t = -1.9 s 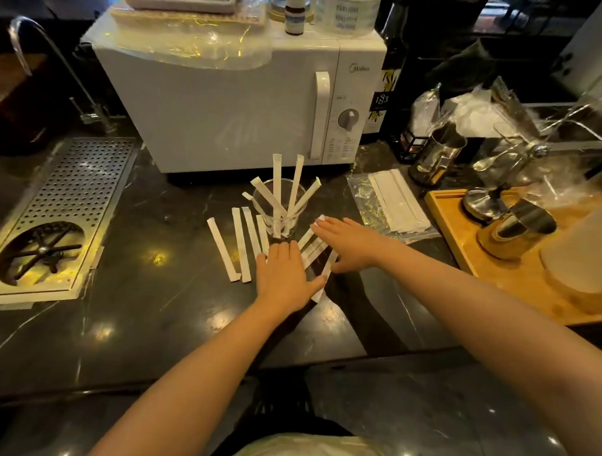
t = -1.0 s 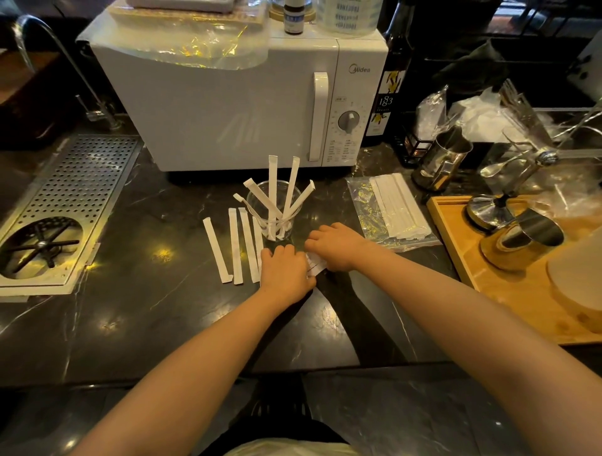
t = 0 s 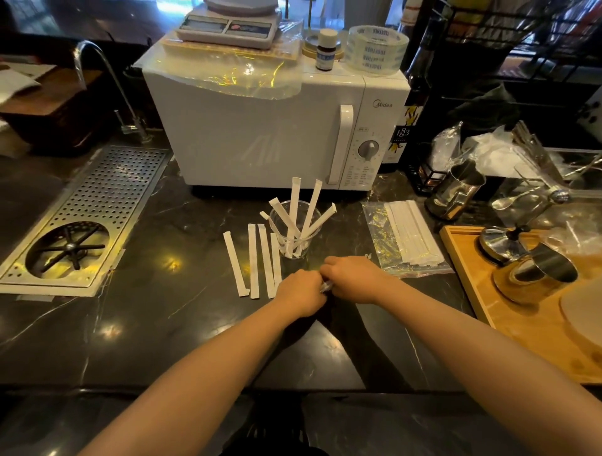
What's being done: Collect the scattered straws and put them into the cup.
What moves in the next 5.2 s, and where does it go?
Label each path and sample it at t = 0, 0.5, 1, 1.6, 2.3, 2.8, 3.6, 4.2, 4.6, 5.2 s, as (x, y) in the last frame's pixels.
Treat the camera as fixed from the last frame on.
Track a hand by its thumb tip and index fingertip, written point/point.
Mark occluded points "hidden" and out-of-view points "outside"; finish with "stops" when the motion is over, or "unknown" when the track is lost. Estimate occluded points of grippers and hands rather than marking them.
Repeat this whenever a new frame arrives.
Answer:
bunch of paper-wrapped straws: (325, 285) (252, 281) (193, 271) (192, 272) (198, 269) (197, 254) (202, 235) (230, 238) (226, 248) (250, 142)
bunch of paper-wrapped straws: (258, 261) (258, 261) (249, 261) (254, 262) (252, 266) (221, 251) (210, 233) (235, 237) (229, 248) (253, 142)
left hand: (323, 292)/(316, 292) (257, 284)/(258, 289) (204, 259)/(210, 275) (204, 264)/(206, 279) (210, 262)/(210, 274) (213, 236)/(220, 247) (222, 225)/(231, 230) (234, 243)/(244, 232) (233, 254)/(241, 239) (255, 150)/(265, 139)
right hand: (330, 282)/(325, 275) (251, 272)/(243, 265) (227, 259)/(247, 237) (231, 272)/(264, 242) (251, 269)/(252, 262) (220, 259)/(221, 260) (209, 245)/(221, 230) (199, 242)/(202, 236) (197, 251)/(201, 250) (223, 94)/(219, 123)

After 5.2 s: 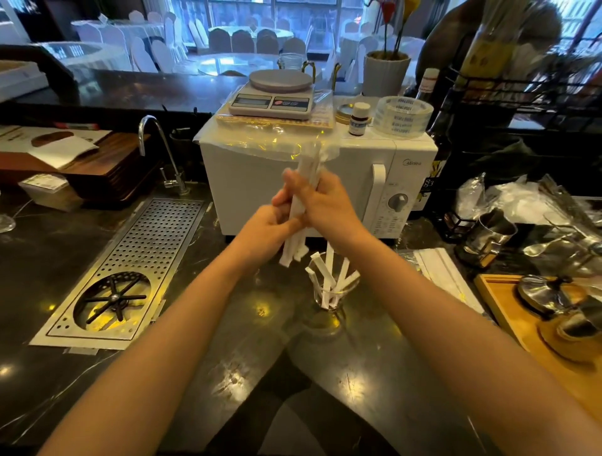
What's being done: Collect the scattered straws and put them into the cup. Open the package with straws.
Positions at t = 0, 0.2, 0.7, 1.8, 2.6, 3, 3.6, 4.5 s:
bunch of paper-wrapped straws: (300, 205) (335, 186) (339, 260) stops
bunch of paper-wrapped straws: (303, 205) (337, 186) (341, 260) stops
clear plastic zip bag: (438, 277) (438, 277) (438, 277) (438, 277) (438, 277) (438, 277) (439, 281) (441, 290)
left hand: (308, 214)/(318, 205) (343, 201)/(353, 194) (350, 252)/(352, 251) (331, 231)/(331, 210) (435, 263)/(434, 227) (452, 318)/(448, 283) (450, 322)/(446, 312) (442, 291)/(438, 298)
right hand: (283, 168)/(277, 192) (319, 150)/(315, 170) (330, 216)/(328, 220) (329, 240)/(340, 208) (438, 264)/(462, 228) (467, 314)/(489, 282) (481, 327)/(470, 299) (467, 282)/(463, 279)

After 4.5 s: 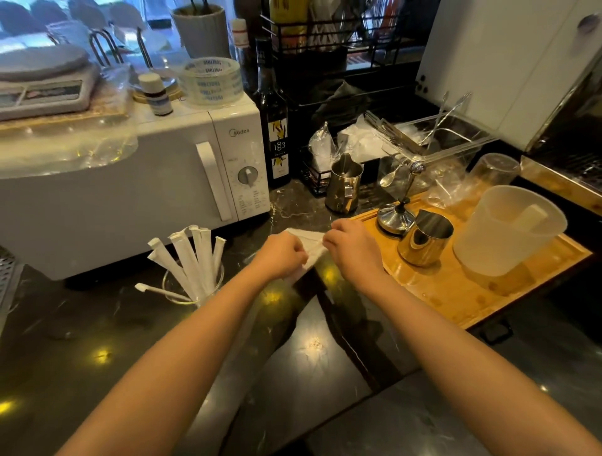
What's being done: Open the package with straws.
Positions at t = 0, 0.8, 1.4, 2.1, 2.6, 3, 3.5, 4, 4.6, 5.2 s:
clear plastic zip bag: (307, 252) (287, 296) (264, 312) (266, 327) (266, 332) (265, 331) (264, 331) (272, 326) (268, 317) (264, 312)
pack of white wrapped straws: (309, 246) (291, 299) (257, 319) (257, 338) (257, 345) (256, 344) (256, 344) (269, 337) (264, 322) (259, 318)
left hand: (305, 254)/(305, 261) (281, 245)/(281, 257) (282, 249)/(277, 260) (282, 251)/(276, 274) (281, 257)/(277, 280) (280, 261)/(278, 282) (280, 259)/(287, 285) (269, 265)/(273, 290) (247, 266)/(241, 271) (263, 249)/(270, 260)
right hand: (324, 236)/(323, 234) (279, 234)/(278, 234) (259, 270)/(266, 263) (274, 269)/(267, 287) (270, 277)/(268, 291) (269, 274)/(271, 290) (268, 267)/(268, 291) (272, 267)/(263, 288) (302, 276)/(311, 290) (323, 273)/(322, 278)

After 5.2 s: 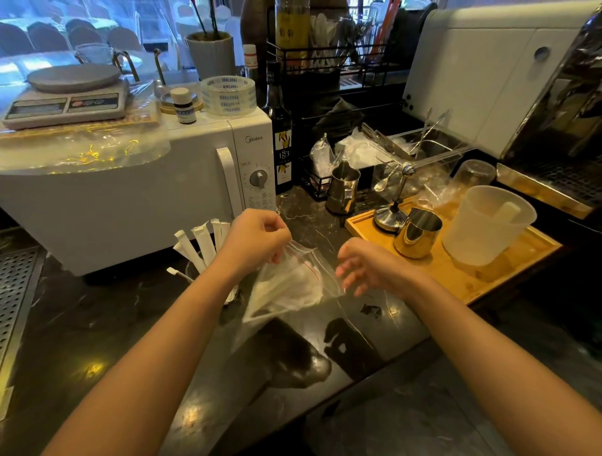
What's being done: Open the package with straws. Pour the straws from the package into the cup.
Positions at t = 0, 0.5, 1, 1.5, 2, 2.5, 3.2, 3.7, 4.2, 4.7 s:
clear plastic zip bag: (287, 285) (315, 296) (293, 265) (219, 194) (182, 183) (190, 213) (194, 220) (196, 195) (197, 150) (207, 129)
pack of white wrapped straws: (286, 287) (315, 295) (300, 251) (232, 186) (193, 180) (204, 213) (212, 257) (213, 248) stops
left hand: (284, 233)/(292, 240) (340, 248)/(348, 254) (254, 177)/(235, 153) (211, 186)/(223, 184) (188, 194)/(182, 165) (200, 216)/(189, 182) (200, 217)/(203, 201) (194, 185)/(199, 178) (189, 149)/(195, 144) (204, 118)/(209, 112)
right hand: (335, 255)/(334, 259) (320, 252)/(290, 273) (296, 236)/(270, 245) (215, 187)/(205, 171) (174, 183)/(176, 141) (185, 210)/(182, 173) (200, 211)/(184, 199) (199, 187)/(183, 176) (198, 150)/(184, 140) (212, 119)/(206, 108)

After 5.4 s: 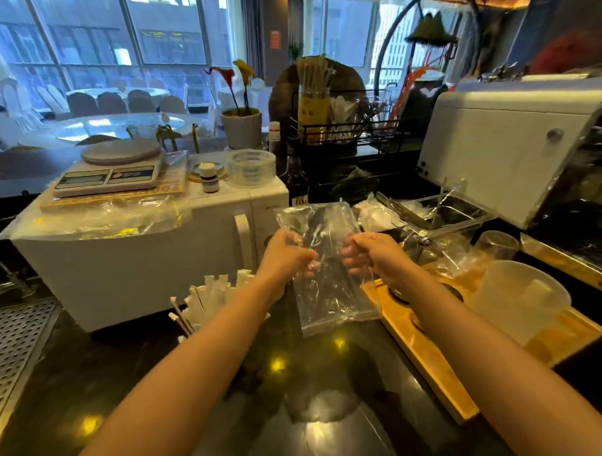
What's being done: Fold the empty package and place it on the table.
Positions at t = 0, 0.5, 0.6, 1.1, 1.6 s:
clear plastic zip bag: (327, 266) (336, 312) (329, 316) (315, 318) (312, 316)
left hand: (314, 256)/(303, 241) (306, 304)/(297, 269) (301, 311)/(305, 281) (296, 318)/(287, 298) (317, 333)/(302, 311)
right hand: (352, 236)/(342, 244) (353, 286)/(358, 301) (349, 290)/(354, 304) (335, 292)/(339, 290) (316, 329)/(317, 303)

